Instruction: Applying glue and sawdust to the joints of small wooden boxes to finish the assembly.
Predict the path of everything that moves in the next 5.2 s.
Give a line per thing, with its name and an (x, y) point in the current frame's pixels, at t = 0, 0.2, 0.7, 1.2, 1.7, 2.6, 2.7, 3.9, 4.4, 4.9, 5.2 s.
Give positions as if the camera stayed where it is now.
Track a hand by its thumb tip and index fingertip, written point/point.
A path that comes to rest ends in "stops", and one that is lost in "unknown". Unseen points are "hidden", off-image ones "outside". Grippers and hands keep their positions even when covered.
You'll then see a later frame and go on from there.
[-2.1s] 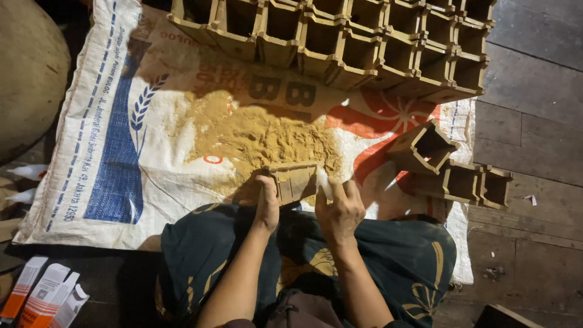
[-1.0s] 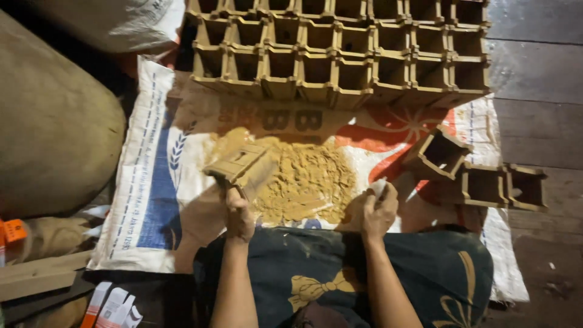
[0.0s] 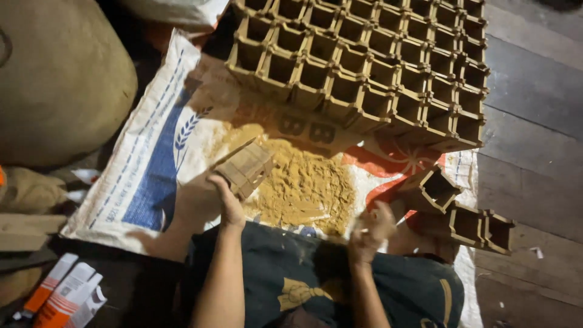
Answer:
small wooden box: (244, 169) (251, 173) (272, 183) (283, 190) (259, 176) (279, 192) stops
left hand: (210, 175)/(222, 161) (212, 171)/(222, 162) (210, 167)/(232, 170) (275, 192)/(275, 194) (253, 172)/(248, 183) (275, 199)/(266, 189) (277, 200)/(267, 190) (287, 204)/(279, 195) (276, 202)/(268, 194) (277, 204)/(269, 195) (281, 202)/(272, 193)
right hand: (366, 210)/(380, 202) (316, 204)/(319, 194) (301, 190)/(303, 186) (303, 177)/(294, 193) (305, 186)/(312, 172) (304, 193)/(308, 186) (303, 192)/(309, 185) (298, 199)/(311, 182) (321, 199)/(323, 198) (299, 195)/(306, 190) (297, 190)/(303, 189)

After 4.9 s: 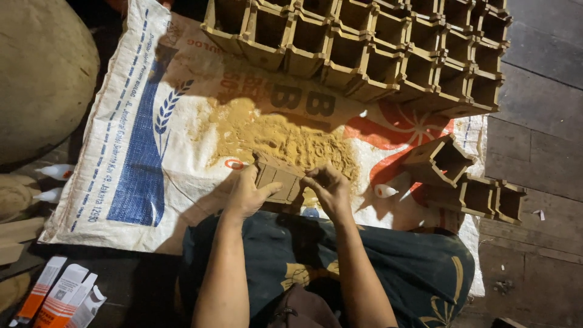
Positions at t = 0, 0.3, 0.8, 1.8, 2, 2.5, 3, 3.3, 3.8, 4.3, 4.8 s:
small wooden box: (278, 180) (278, 181) (282, 180) (280, 179) (270, 170) (279, 175) stops
left hand: (275, 189)/(265, 179) (280, 188)/(268, 178) (276, 189)/(267, 179) (285, 186)/(272, 173) (277, 178)/(261, 170) (278, 185)/(263, 177) (283, 191)/(273, 175) (282, 193)/(274, 175) (283, 190)/(273, 181) (278, 186)/(266, 175) (277, 188)/(268, 169)
right hand: (300, 181)/(307, 175) (297, 176)/(304, 174) (320, 165)/(320, 163) (306, 163)/(308, 159) (332, 164)/(333, 156) (315, 164)/(316, 161) (292, 172)/(304, 164) (290, 173)/(304, 165) (297, 166)/(306, 150) (329, 172)/(332, 173) (301, 167)/(307, 164)

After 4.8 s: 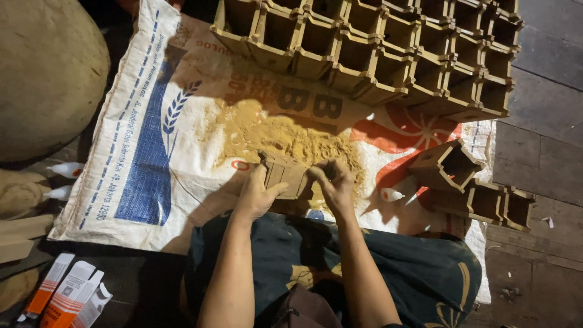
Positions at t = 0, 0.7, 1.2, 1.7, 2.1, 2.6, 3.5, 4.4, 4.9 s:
small wooden box: (285, 177) (275, 168) (288, 173) (285, 173) (291, 175) stops
left hand: (283, 189)/(274, 170) (277, 175)/(263, 164) (285, 187)/(273, 170) (286, 188)/(278, 166) (290, 191)/(284, 157) (291, 190)/(290, 168) (290, 186)/(277, 171) (291, 192)/(290, 163) (294, 189)/(299, 169)
right hand: (307, 169)/(314, 165) (325, 169)/(334, 159) (322, 160)/(324, 164) (283, 185)/(285, 159) (278, 187)/(277, 158) (283, 185)/(288, 160) (334, 175)/(334, 182) (281, 189)/(278, 163) (281, 193)/(273, 169)

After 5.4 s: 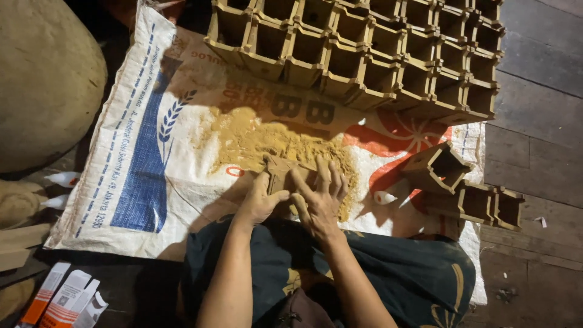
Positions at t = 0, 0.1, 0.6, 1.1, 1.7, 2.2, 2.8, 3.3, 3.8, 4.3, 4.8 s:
right hand: (291, 194)/(291, 171) (290, 199)/(286, 179) (309, 170)/(312, 161) (351, 167)/(347, 160) (310, 181)/(320, 162) (277, 199)/(276, 177) (331, 192)/(332, 183) (327, 184)/(330, 182) (317, 185)/(327, 174) (322, 196)/(330, 193) (327, 176)/(329, 175)

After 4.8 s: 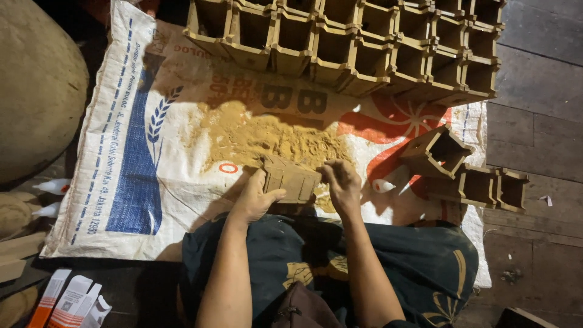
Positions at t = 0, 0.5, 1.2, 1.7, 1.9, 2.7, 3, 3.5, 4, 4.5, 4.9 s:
small wooden box: (291, 180) (288, 179) (285, 181) (290, 179) (288, 180) (287, 182) (287, 177) (286, 178) (285, 178) (268, 163) (278, 173)
left hand: (284, 194)/(278, 174) (285, 191)/(276, 171) (286, 194)/(278, 177) (279, 193)/(271, 179) (284, 192)/(276, 177) (290, 193)/(281, 176) (283, 190)/(274, 170) (282, 190)/(271, 179) (287, 192)/(278, 174) (272, 175)/(258, 159) (283, 187)/(273, 171)
right hand: (321, 167)/(324, 165) (322, 178)/(322, 171) (308, 170)/(313, 169) (324, 173)/(325, 166) (321, 178)/(324, 176) (302, 164)/(308, 161) (320, 174)/(323, 164) (319, 164)/(320, 165) (302, 160)/(305, 158) (304, 177)/(303, 172) (306, 166)/(308, 163)

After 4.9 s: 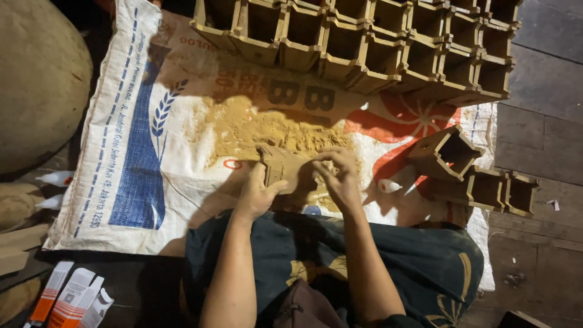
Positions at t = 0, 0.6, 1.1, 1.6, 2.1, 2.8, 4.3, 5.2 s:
small wooden box: (284, 170) (291, 176) (290, 171) (328, 214) (338, 223) (333, 222) stops
small white glue bottle: (390, 186) (390, 186) (389, 190) (401, 193) (356, 229) (330, 226) stops
left hand: (288, 185)/(279, 168) (293, 190)/(284, 174) (288, 183)/(276, 168) (309, 206)/(306, 185) (300, 214)/(317, 234) (294, 209)/(321, 233) (307, 206)/(323, 195) (301, 206)/(331, 213)
right hand: (313, 164)/(315, 161) (300, 158)/(305, 154) (371, 188)/(389, 185) (390, 191)/(391, 192) (352, 235)/(360, 224) (330, 229)/(336, 219) stops

